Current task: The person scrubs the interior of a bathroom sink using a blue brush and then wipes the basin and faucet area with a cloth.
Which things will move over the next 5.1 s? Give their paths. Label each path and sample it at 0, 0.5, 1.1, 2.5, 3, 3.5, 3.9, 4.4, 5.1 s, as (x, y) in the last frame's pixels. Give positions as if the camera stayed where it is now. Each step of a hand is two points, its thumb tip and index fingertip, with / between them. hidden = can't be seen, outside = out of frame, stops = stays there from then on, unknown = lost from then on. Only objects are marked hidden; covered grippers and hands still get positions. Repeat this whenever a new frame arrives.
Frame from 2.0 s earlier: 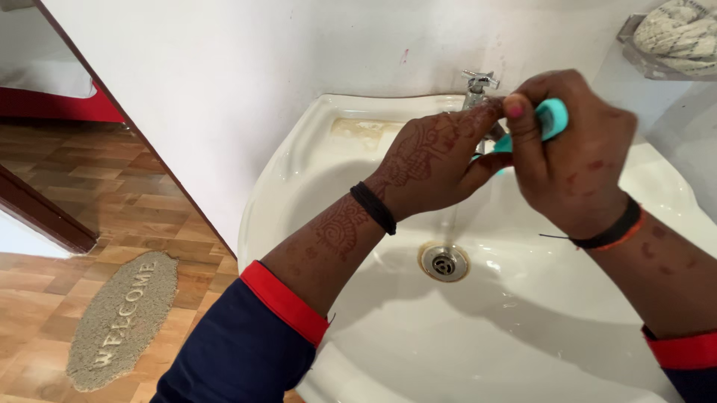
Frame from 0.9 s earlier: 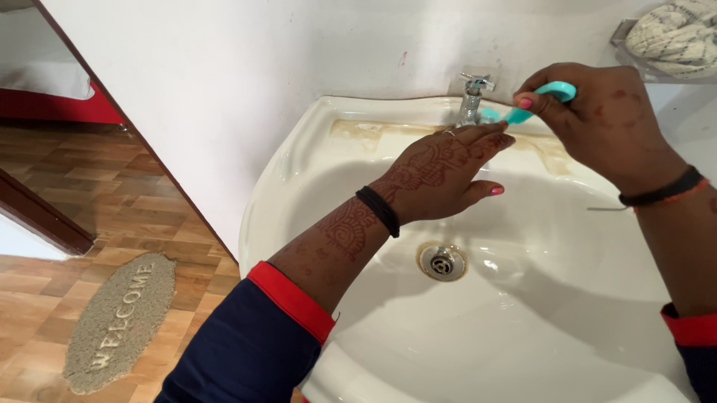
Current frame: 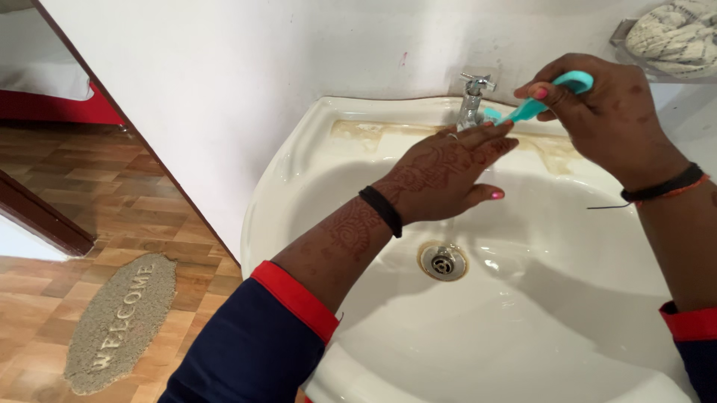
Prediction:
teal scrub brush: (529, 109) (568, 124) (564, 132) (528, 205) (515, 189) (473, 229) stops
left hand: (500, 195)/(511, 139) (500, 208)/(510, 154) (497, 211)/(508, 159) (504, 242)/(513, 186) (524, 210)/(522, 202) (479, 250)/(467, 229) (481, 243)/(473, 226) (472, 249)/(480, 225) (488, 241)/(468, 226)
right hand: (539, 85)/(532, 91) (545, 106)/(556, 101) (547, 115)/(561, 110) (505, 152)/(505, 165) (519, 107)/(516, 132) (483, 203)/(479, 190) (491, 215)/(483, 197) (482, 207)/(472, 199) (482, 215)/(473, 203)

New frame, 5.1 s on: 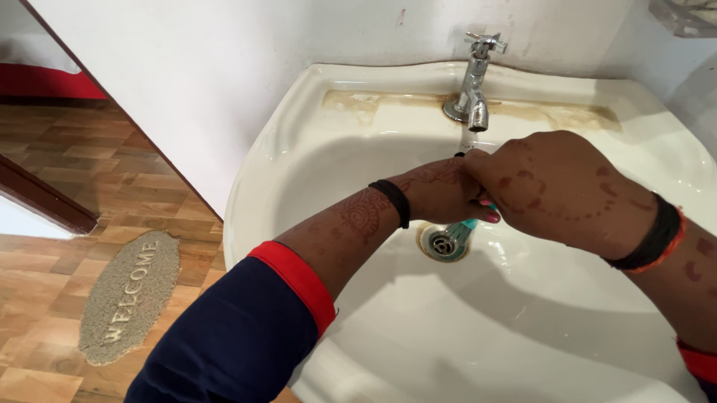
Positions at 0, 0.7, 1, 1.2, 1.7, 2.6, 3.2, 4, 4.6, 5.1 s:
teal scrub brush: (479, 213) (469, 212) (455, 211) (472, 223) (469, 229) (464, 214) (442, 211) (451, 221) (440, 206) (435, 202)
left hand: (495, 220)/(473, 205) (485, 220)/(469, 202) (469, 227)/(458, 207) (490, 233)/(479, 213) (482, 238)/(465, 226) (483, 223)/(475, 208) (462, 221)/(450, 207) (469, 234)/(458, 219) (444, 221)/(439, 207) (441, 228)/(442, 197)
right hand: (488, 192)/(478, 179) (485, 183)/(472, 175) (466, 190)/(463, 173) (498, 191)/(495, 181) (487, 204)/(489, 186) (473, 185)/(475, 167) (461, 195)/(463, 170) (469, 209)/(472, 189) (474, 208)/(472, 198) (491, 208)/(483, 191)

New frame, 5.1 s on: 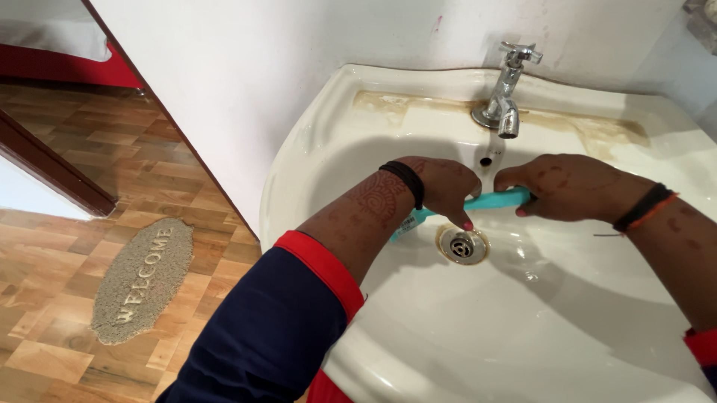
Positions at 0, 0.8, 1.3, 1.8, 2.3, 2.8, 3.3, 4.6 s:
teal scrub brush: (459, 206) (494, 215) (556, 218) (628, 314) (678, 259) (684, 286) (646, 340) (496, 349)
left hand: (465, 232)/(466, 202) (471, 249)/(471, 220) (466, 249)/(457, 223) (478, 250)/(464, 226) (478, 250)/(471, 223) (474, 252)/(474, 222) (473, 251)/(470, 222) (468, 245)/(475, 208)
right hand: (516, 215)/(509, 198) (544, 214)/(543, 199) (616, 222)/(596, 198) (677, 322)/(651, 304) outside/(710, 280) outside (708, 340)/(691, 335) (570, 365)/(556, 350)

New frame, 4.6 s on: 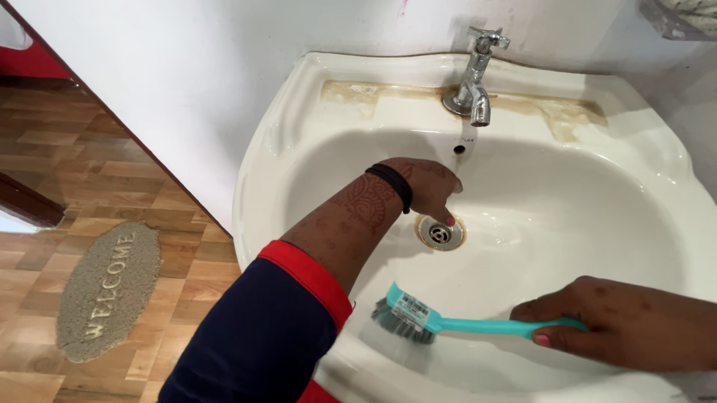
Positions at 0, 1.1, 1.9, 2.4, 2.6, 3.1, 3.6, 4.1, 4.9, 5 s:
teal scrub brush: (482, 327) (441, 305) (589, 324) (605, 322) (614, 295) (589, 263) (510, 281) (567, 249) (537, 303) (591, 260)
left hand: (449, 228)/(452, 190) (441, 212)/(450, 176) (448, 213)/(455, 176) (451, 217)/(458, 178) (452, 219)/(460, 179) (455, 219)/(458, 182) stops
right hand: (551, 336)/(536, 321) (493, 318)/(476, 297) (671, 335)/(645, 325) (678, 336)/(639, 319) (683, 305)/(666, 299) (635, 290)/(617, 263) (581, 325)/(562, 295) (607, 314)/(592, 278) (609, 346)/(584, 310) (628, 296)/(609, 270)

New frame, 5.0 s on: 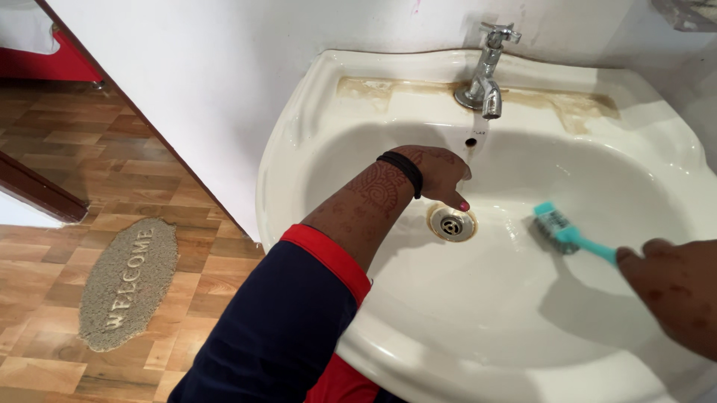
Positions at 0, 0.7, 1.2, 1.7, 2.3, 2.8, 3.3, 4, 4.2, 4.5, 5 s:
teal scrub brush: (597, 249) (485, 226) (452, 242) (458, 269) (466, 279) (447, 266) (426, 249) (429, 233) (444, 236) (448, 244) (474, 235)
left hand: (463, 211)/(461, 177) (474, 239)/(502, 224) (458, 242)/(475, 242) (451, 279)/(498, 264) (457, 277)/(515, 260) (452, 271)/(518, 237) (437, 257)/(501, 215) (437, 233)/(491, 188) (450, 236)/(499, 192) (446, 244)/(497, 195) (478, 221)/(499, 195)
right hand: (633, 283)/(615, 259) (495, 239)/(482, 211) (474, 265)/(473, 253) (480, 294)/(469, 267) (498, 263)/(482, 239) (478, 287)/(478, 261) (443, 274)/(448, 248) (455, 243)/(452, 230) (467, 240)/(466, 228) (465, 252)/(465, 234) (517, 203)/(493, 214)

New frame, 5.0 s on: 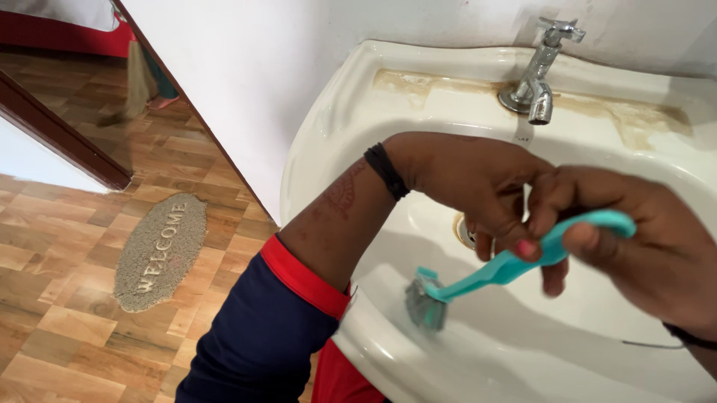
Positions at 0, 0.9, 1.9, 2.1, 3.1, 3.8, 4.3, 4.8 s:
teal scrub brush: (510, 264) (498, 262) (511, 266) (545, 289) (516, 244) (580, 235) (509, 289) (499, 246)
left hand: (517, 251)/(545, 220) (491, 280)/(511, 256) (508, 292)/(525, 267) (545, 307)/(544, 299) (536, 271)/(540, 255) (624, 247)/(585, 259) (492, 318)/(508, 297) (492, 264)/(492, 242)
right hand: (569, 237)/(537, 244) (493, 289)/(506, 264) (513, 283)/(522, 263) (547, 265)/(556, 269) (524, 213)/(548, 228) (660, 138)/(593, 182) (519, 309)/(526, 292) (491, 260)/(502, 243)

